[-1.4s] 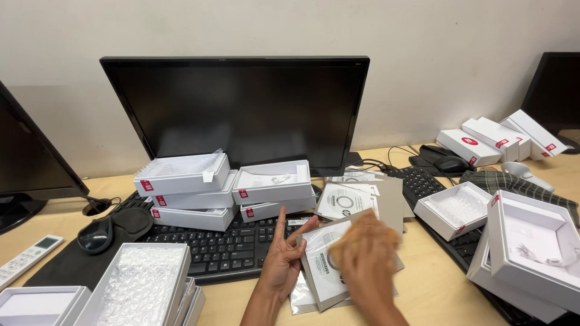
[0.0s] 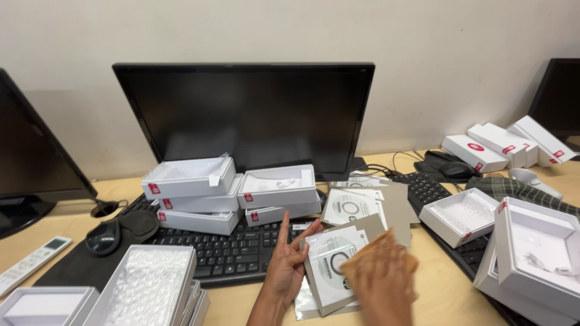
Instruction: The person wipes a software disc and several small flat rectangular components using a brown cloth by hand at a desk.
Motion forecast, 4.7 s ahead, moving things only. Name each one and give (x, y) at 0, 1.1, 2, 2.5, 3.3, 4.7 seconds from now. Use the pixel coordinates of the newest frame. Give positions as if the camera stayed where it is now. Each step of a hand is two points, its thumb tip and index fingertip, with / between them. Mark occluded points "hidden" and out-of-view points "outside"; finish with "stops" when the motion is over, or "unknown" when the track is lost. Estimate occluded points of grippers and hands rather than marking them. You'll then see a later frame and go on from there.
brown cloth: (379, 263) (364, 250) (325, 255) (322, 258) (336, 254) (366, 246)
left hand: (307, 244)/(285, 213) (307, 246)/(290, 212) (296, 235)/(291, 214) (289, 232)/(290, 214) (309, 242)/(289, 217) (310, 246)/(290, 216)
right hand: (361, 267)/(386, 240) (351, 252)/(362, 226) (321, 273)/(314, 235) (321, 274)/(309, 239) (326, 267)/(334, 227) (354, 248)/(366, 228)

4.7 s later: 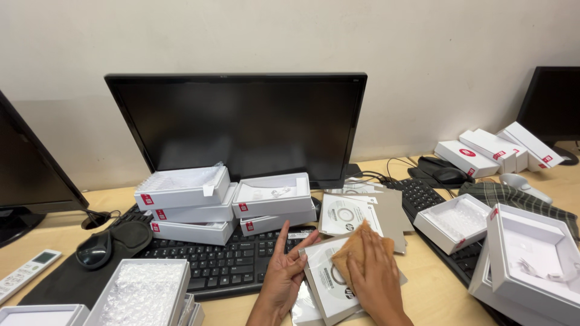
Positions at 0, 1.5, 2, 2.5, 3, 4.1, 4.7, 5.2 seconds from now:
brown cloth: (362, 253) (373, 280) (335, 288) (365, 260) (325, 274) (324, 271) (323, 280) (374, 262)
left hand: (305, 254)/(285, 224) (306, 252)/(286, 221) (306, 253)/(287, 223) (306, 253)/(288, 224) (283, 240)/(291, 226) (275, 234)/(294, 228) (301, 246)/(291, 228) (308, 258)/(289, 221)
right hand: (350, 255)/(362, 234) (357, 281)/(369, 245) (322, 308)/(333, 269) (350, 257)/(370, 236) (318, 285)/(317, 248) (320, 292)/(308, 251) (321, 300)/(306, 258) (362, 261)/(372, 235)

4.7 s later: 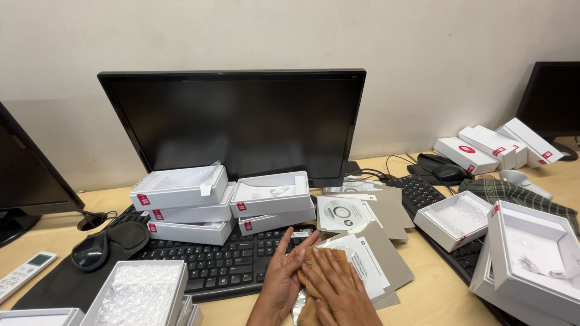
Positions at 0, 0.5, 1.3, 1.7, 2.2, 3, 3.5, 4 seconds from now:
brown cloth: (323, 282) (374, 263) (339, 261) (380, 264) (331, 286) (381, 279) (332, 289) (418, 275)
software disc pack with cardboard backing: (359, 269) (349, 272) (356, 272) (352, 276) (356, 277) (354, 284) (354, 281) (384, 233)
left hand: (300, 248)/(290, 230) (307, 260)/(287, 222) (302, 258)/(290, 226) (302, 257)/(289, 227) (300, 256)/(289, 227) (300, 259)/(285, 226) (299, 264)/(289, 229) (300, 257)/(295, 233)
right hand: (321, 302)/(305, 260) (362, 263)/(372, 236) (334, 266)/(333, 233) (366, 263)/(383, 241) (319, 287)/(334, 254) (359, 273)/(389, 253) (309, 307)/(333, 265) (386, 250)/(386, 220)

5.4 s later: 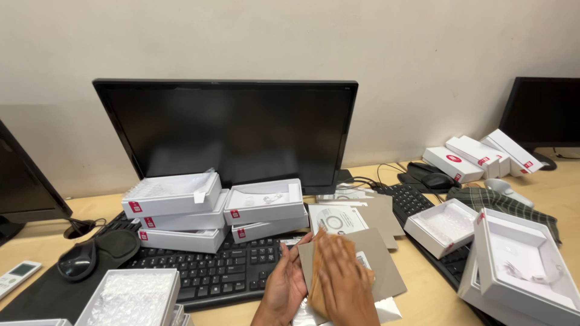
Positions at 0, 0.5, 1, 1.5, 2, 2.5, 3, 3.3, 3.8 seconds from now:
brown cloth: (332, 270) (331, 274) (324, 272) (326, 279) (332, 272) (370, 276) (361, 265) (339, 271) (371, 266)
left hand: (282, 244)/(312, 235) (280, 246)/(314, 239) (277, 247)/(309, 238) (273, 246)/(310, 236) (281, 245)/(314, 241) (317, 272)/(314, 241) stops
right hand: (322, 271)/(323, 241) (314, 279)/(318, 245) (315, 286)/(309, 253) (315, 296)/(307, 260) (318, 284)/(317, 248) (352, 282)/(359, 248) (342, 268)/(351, 237) (324, 283)/(324, 250) (352, 260)/(370, 238)

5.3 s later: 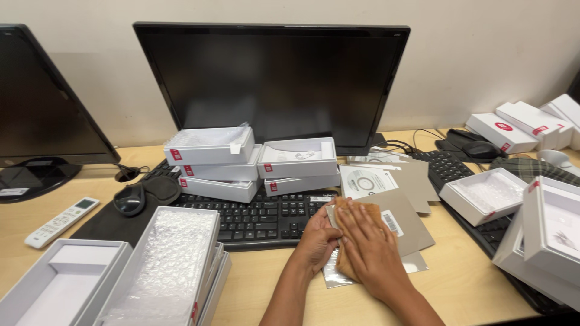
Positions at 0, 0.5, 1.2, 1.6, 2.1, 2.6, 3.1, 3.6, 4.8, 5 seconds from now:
brown cloth: (358, 234) (367, 227) (377, 238) (363, 234) (361, 239) (355, 233) (357, 247) (377, 231) (397, 233) (373, 243)
left hand: (342, 233)/(340, 198) (345, 235)/(346, 199) (343, 238)/(345, 200) (341, 239)/(342, 204) (339, 236)/(343, 202) (338, 236)/(344, 203) (331, 212)/(344, 202) (346, 228)/(347, 202) stops
right hand: (347, 239)/(342, 208) (354, 231)/(356, 201) (357, 235)/(372, 208) (352, 240)/(351, 208) (352, 245)/(349, 216) (350, 244)/(338, 213) (344, 259)/(338, 225) (358, 235)/(360, 206) (376, 227)/(396, 205) (354, 243)/(366, 214)

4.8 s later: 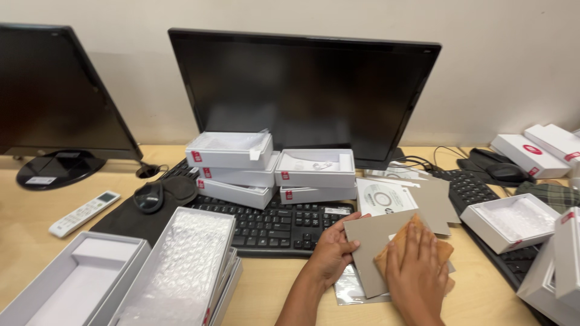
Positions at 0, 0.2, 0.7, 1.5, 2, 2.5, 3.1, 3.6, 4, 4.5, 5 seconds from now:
brown cloth: (413, 254) (388, 263) (403, 240) (404, 239) (370, 249) (377, 238) (376, 239) (367, 233) (366, 233) (371, 234) (398, 228)
software disc pack with cardboard backing: (398, 252) (403, 250) (401, 250) (401, 249) (405, 247) (405, 245) (408, 248) (410, 247) (405, 247) (405, 248) (407, 252)
left hand: (359, 244)/(361, 215) (360, 242)/(364, 216) (362, 245)/(365, 215) (356, 255)/(363, 216) (358, 252)/(364, 217) (359, 259)/(342, 211) (361, 260)/(345, 211) (362, 257)/(339, 210) (362, 259)/(338, 209) (359, 265)/(339, 208) (363, 266)/(340, 209)
right hand: (391, 245)/(414, 224) (367, 261)/(382, 232) (387, 235)/(397, 211) (392, 237)/(399, 211) (368, 256)/(359, 224) (381, 238)/(373, 215) (373, 236)/(368, 216) (360, 240)/(350, 222) (365, 239)/(355, 218) (368, 244)/(362, 215) (391, 227)/(383, 210)

